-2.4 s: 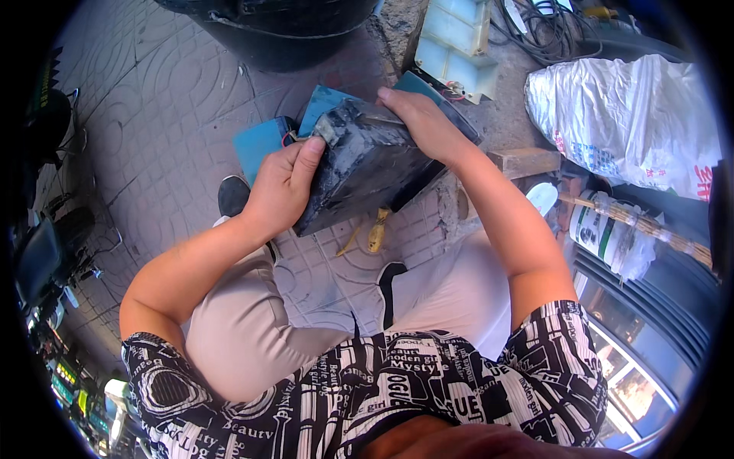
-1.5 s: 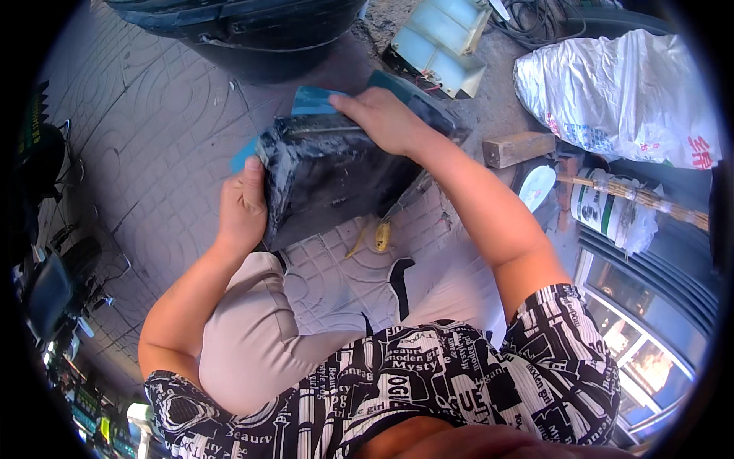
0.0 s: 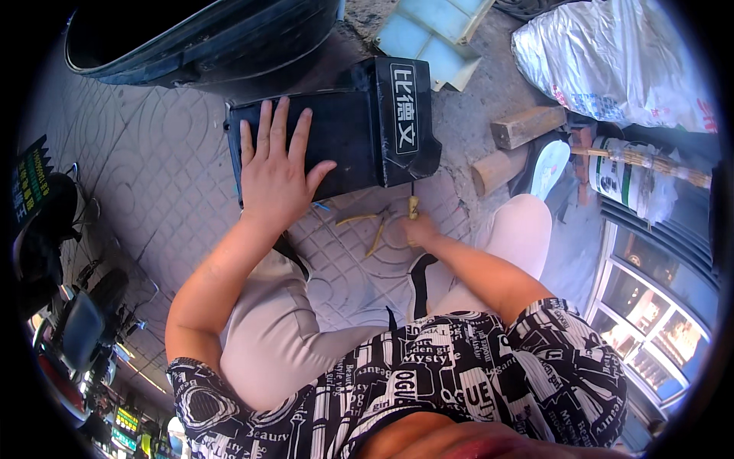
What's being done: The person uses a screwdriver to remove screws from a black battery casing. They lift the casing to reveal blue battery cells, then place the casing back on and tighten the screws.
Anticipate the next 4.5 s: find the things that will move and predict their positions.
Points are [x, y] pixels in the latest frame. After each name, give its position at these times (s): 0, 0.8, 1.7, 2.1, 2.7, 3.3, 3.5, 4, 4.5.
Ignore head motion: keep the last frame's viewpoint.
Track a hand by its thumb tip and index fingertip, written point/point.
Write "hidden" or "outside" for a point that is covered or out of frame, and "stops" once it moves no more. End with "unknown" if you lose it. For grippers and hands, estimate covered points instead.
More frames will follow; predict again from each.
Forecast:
black battery casing: [335, 138] [354, 125] [355, 123] [356, 122] [364, 129] [328, 133] [330, 137] [337, 132] [331, 129]
yellow-handled screwdriver: [413, 208] [465, 93] [461, 85] [460, 82] [438, 71] [443, 69] [444, 69] [448, 67] [450, 67]
right hand: [403, 218]/[413, 218] [474, 105]/[475, 91] [470, 96]/[469, 84] [471, 91]/[467, 79] [461, 83]/[465, 81] [451, 78]/[453, 80] [445, 77]/[442, 75] [454, 72]/[461, 80] [463, 69]/[462, 67]

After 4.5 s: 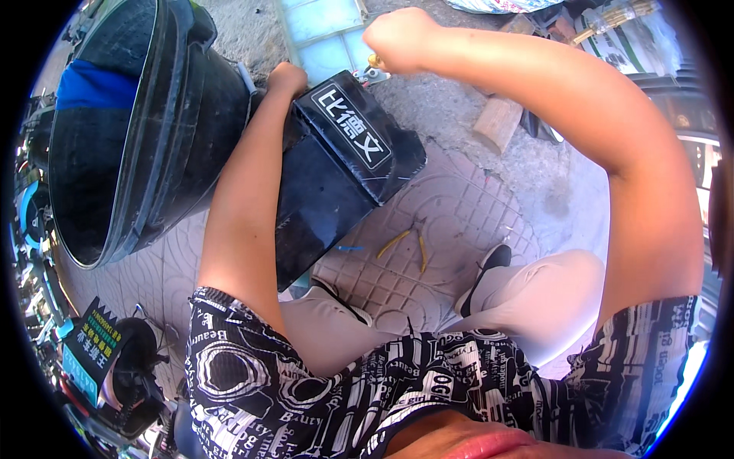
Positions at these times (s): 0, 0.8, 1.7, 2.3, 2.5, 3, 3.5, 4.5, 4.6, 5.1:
right hand: [389, 53]/[388, 50] [372, 48]/[385, 52] [376, 50]/[367, 46] [365, 42]/[379, 32] [384, 60]/[389, 50] [387, 55]/[386, 42] [382, 55]/[380, 47] [368, 44]/[362, 27] [366, 42]/[364, 29] [380, 50]/[382, 35]

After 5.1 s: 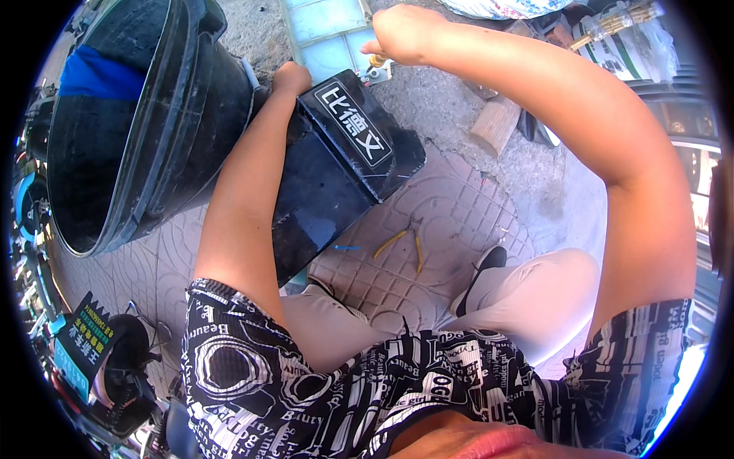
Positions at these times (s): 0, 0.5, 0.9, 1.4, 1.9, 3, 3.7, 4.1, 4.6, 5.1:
yellow-handled screwdriver: [377, 59] [375, 52] [385, 46] [393, 37] [377, 54] [373, 56] [374, 61] [374, 64] [373, 60] [372, 56]
right hand: [380, 53]/[383, 39] [381, 51]/[377, 28] [388, 37]/[390, 29] [405, 41]/[405, 27] [387, 59]/[400, 50] [386, 59]/[391, 52] [357, 54]/[354, 49] [360, 69]/[360, 62] [366, 66]/[364, 59] [369, 73]/[364, 70]

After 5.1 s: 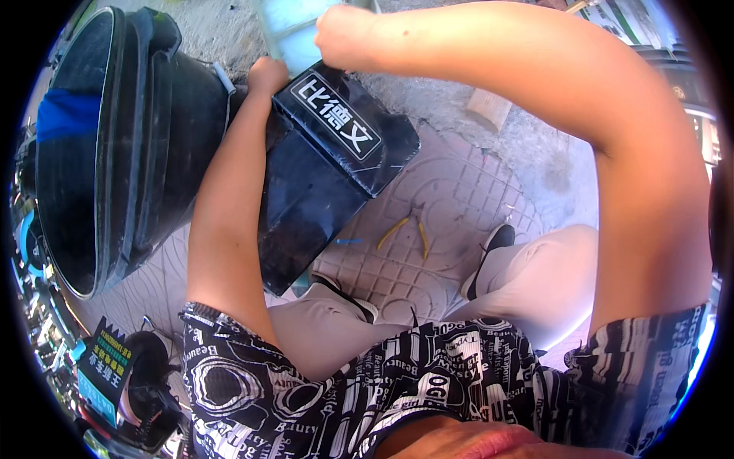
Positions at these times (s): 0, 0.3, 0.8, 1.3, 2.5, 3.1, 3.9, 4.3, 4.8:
yellow-handled screwdriver: [350, 40] [349, 37] [349, 42] [347, 43] [342, 49] [345, 47] [342, 50] stops
right hand: [352, 58]/[347, 55] [370, 34]/[376, 19] [368, 35]/[369, 25] [370, 34]/[367, 24] [368, 42]/[374, 40] [369, 39]/[375, 36] [353, 50]/[344, 49] [325, 43]/[322, 40] [322, 45]/[319, 36]

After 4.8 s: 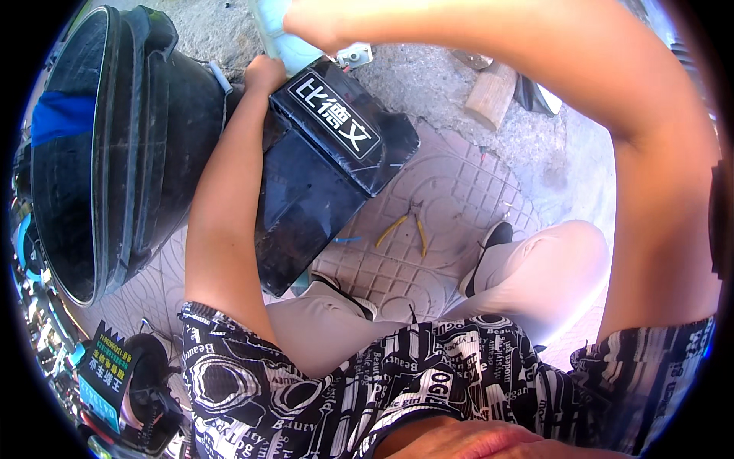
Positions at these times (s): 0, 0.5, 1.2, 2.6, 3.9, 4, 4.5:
yellow-handled screwdriver: [334, 49] [332, 49] [337, 50] [326, 49] [329, 50] [339, 47] [357, 42]
left hand: [278, 63]/[274, 69] [276, 61]/[270, 69] [273, 65]/[272, 69] [271, 61]/[268, 69] [281, 43]/[267, 44] [292, 36]/[282, 33] [337, 51]/[337, 41]
right hand: [319, 44]/[315, 34] [331, 41]/[327, 33] [332, 40]/[330, 33] [323, 34]/[314, 28] [320, 35]/[320, 29] [327, 34]/[328, 28] [364, 36]/[363, 29]

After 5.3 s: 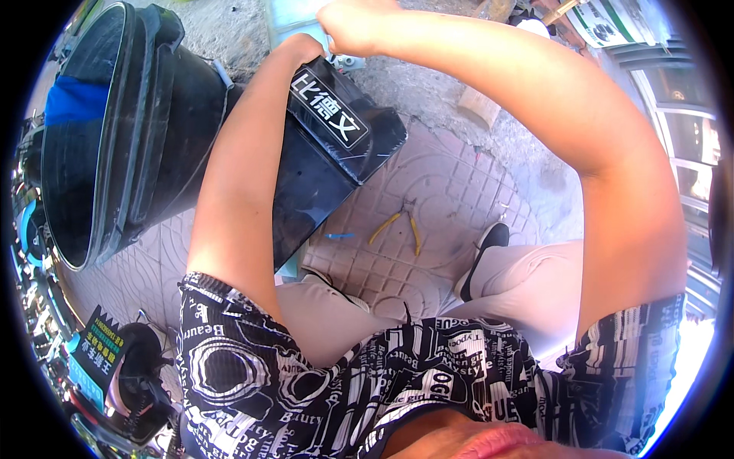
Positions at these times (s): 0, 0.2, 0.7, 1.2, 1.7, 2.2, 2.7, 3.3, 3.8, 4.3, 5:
black battery casing: [312, 158] [321, 156] [320, 157] [324, 153] [344, 149] [344, 149] [344, 149] [344, 149] [344, 149] [326, 152] [326, 153]
yellow-handled screwdriver: [334, 48] [336, 49] [340, 50] [360, 23] [461, 120] [463, 155] [471, 154] [466, 158] [467, 156] [481, 179] [474, 220]
left hand: [326, 53]/[318, 50] [337, 52]/[334, 48] [335, 53]/[331, 52] [345, 41]/[339, 47] [351, 36]/[349, 38] [342, 43]/[342, 41] [335, 38]/[331, 35] [351, 41]/[347, 38] [348, 51]/[338, 50] [336, 61]/[326, 60] [333, 57]/[329, 60]
right hand: [347, 43]/[341, 37] [342, 48]/[344, 36] [331, 34]/[340, 27] [370, 12]/[370, 5] [469, 125]/[472, 115] [463, 161]/[467, 148] [472, 158]/[476, 146] [470, 163]/[471, 151] [470, 161]/[473, 149] [485, 174]/[485, 162] [376, 25]/[378, 33]

